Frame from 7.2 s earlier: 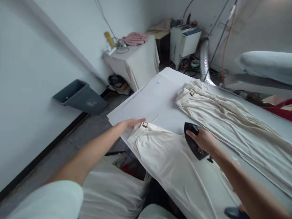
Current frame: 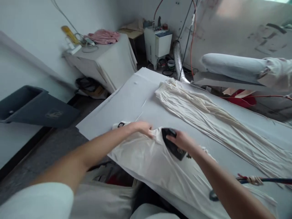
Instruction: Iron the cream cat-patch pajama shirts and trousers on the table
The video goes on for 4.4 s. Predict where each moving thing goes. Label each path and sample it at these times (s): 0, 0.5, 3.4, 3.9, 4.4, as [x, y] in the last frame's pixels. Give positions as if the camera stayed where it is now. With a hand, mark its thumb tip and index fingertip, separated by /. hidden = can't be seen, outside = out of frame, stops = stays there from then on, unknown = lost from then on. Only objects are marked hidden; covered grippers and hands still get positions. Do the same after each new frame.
black steam iron: [173, 144] [123, 157] outside stops
cream pajama trousers: [169, 170] [157, 152] hidden hidden hidden
cream pajama trousers: [219, 125] [219, 125] hidden [151, 120] [154, 138]
left hand: [152, 131]/[147, 130] [110, 137]/[111, 138] unknown
right hand: [169, 136]/[174, 139] [103, 165]/[115, 159] unknown

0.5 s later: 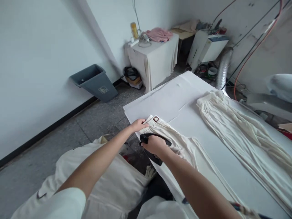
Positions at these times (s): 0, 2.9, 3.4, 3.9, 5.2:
black steam iron: [153, 148] outside stops
cream pajama trousers: [246, 140] hidden [177, 123] [179, 142] [183, 134]

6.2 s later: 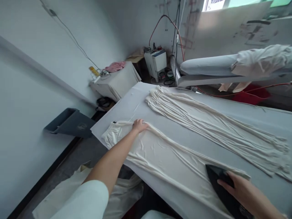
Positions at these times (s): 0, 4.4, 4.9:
cream pajama trousers: [210, 125] hidden [159, 130]

